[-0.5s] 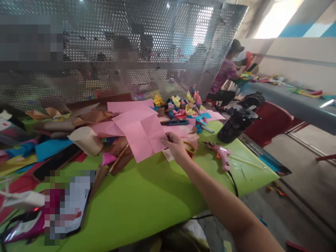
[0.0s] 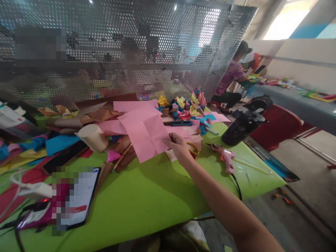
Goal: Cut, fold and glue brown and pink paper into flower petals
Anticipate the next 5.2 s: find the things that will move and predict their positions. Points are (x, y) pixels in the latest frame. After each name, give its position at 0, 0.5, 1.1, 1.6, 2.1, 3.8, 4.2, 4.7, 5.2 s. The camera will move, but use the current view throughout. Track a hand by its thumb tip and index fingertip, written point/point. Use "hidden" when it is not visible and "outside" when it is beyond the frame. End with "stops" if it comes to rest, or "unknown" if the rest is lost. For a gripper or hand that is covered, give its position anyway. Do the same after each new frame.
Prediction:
creased pink paper square: (149, 139) (151, 137) (147, 146) (153, 150) (154, 147) (157, 136) (158, 136) (153, 146) (153, 157)
right hand: (163, 141)/(165, 140) (164, 140)/(166, 139) (169, 141)/(163, 129) (163, 151)/(162, 150) (159, 148)/(169, 148) (166, 137)/(171, 142) (166, 137)/(171, 142) (157, 146)/(159, 145) (154, 152)/(158, 149)

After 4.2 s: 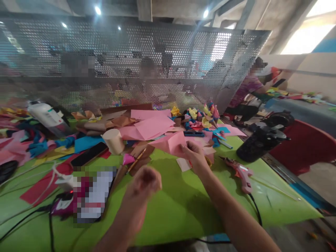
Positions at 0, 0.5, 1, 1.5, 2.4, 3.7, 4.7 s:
creased pink paper square: (172, 143) (167, 152) (166, 163) (172, 167) (181, 154) (174, 151) (175, 154)
left hand: (159, 174)/(155, 175) (162, 150)/(164, 152) (163, 154)/(159, 161) (169, 161)/(168, 166) (161, 154)/(159, 161) (160, 156)/(163, 155) (161, 156)/(164, 157)
right hand: (180, 145)/(184, 151) (172, 152)/(173, 152) (168, 159)/(171, 156) (170, 157)/(173, 155) (191, 140)/(194, 143) (172, 155)/(173, 156) (167, 160)/(168, 158)

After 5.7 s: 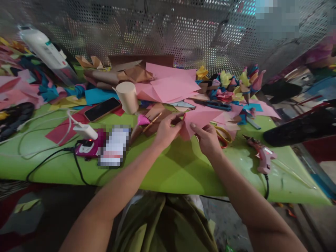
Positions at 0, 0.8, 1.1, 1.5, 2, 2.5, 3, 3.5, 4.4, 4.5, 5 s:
creased pink paper square: (198, 118) (198, 122) (198, 122) (200, 120) (204, 119) (205, 117) (207, 117) (204, 118) (194, 124) (194, 125) (196, 128)
left hand: (182, 122)/(187, 114) (183, 125)/(187, 117) (185, 123)/(186, 116) (187, 124)/(190, 119) (187, 125)/(188, 123) (188, 127)/(190, 122) (190, 133)/(193, 122) (189, 128)/(190, 122) (177, 124)/(189, 115) (176, 124)/(187, 115) (178, 123)/(181, 120)
right hand: (190, 124)/(189, 124) (187, 125)/(185, 123) (181, 131)/(183, 131) (183, 127)/(184, 129) (186, 125)/(186, 130) (188, 123)/(188, 129) (189, 122)/(188, 128) (187, 123)/(186, 127) (195, 122)/(196, 120) (196, 122)/(198, 123) (198, 124)/(201, 126)

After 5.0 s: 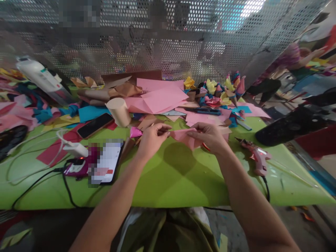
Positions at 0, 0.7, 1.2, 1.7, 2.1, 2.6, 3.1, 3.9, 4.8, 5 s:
creased pink paper square: (186, 137) (186, 138) (185, 144) (187, 145) (189, 147) (189, 147) (187, 145) (183, 138) stops
left hand: (169, 133)/(172, 130) (170, 130)/(169, 130) (172, 133)/(175, 132) (177, 134)/(179, 134) (177, 136)/(180, 134) (178, 135)/(180, 135) (180, 135)/(180, 136) (177, 136)/(179, 137) (174, 129)/(174, 130) (175, 129)/(174, 130)
right hand: (187, 133)/(191, 134) (187, 130)/(188, 133) (179, 133)/(179, 133) (178, 133)/(179, 136) (178, 133)/(180, 136) (178, 133)/(179, 137) (178, 133)/(180, 136) (178, 132)/(179, 136) (181, 131)/(184, 133) (181, 132)/(184, 134)

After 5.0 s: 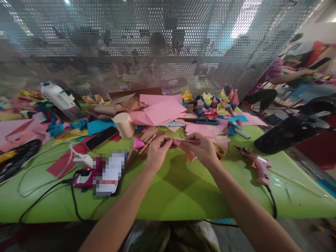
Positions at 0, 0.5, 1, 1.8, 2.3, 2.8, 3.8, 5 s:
creased pink paper square: (186, 148) (185, 150) (184, 151) (185, 153) (184, 149) (184, 150) (179, 129) (185, 131)
left hand: (175, 140)/(175, 140) (177, 140)/(173, 142) (176, 141)/(175, 145) (176, 145)/(176, 148) (173, 143)/(173, 145) (171, 144)/(172, 148) (173, 138)/(173, 138) (176, 141)/(177, 140)

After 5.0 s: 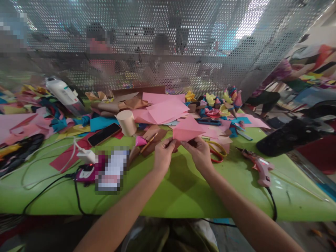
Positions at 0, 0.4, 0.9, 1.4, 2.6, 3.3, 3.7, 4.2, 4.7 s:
creased pink paper square: (187, 130) (191, 132) (190, 131) (189, 132) (190, 130) (189, 130) (180, 130) (180, 131) (185, 130)
left hand: (178, 140)/(179, 139) (181, 141)/(181, 139) (182, 142)/(181, 139) (181, 140)/(180, 141) (183, 146)/(182, 145) (183, 144)/(182, 145) (177, 137)/(177, 143) (178, 139)/(177, 143) (180, 142)/(180, 144)
right hand: (181, 141)/(186, 143) (180, 142)/(180, 145) (179, 141)/(180, 148) (179, 143)/(183, 147) (184, 138)/(190, 143) (181, 140)/(186, 144) (181, 142)/(180, 143) (181, 142)/(182, 145) (180, 141)/(184, 146)

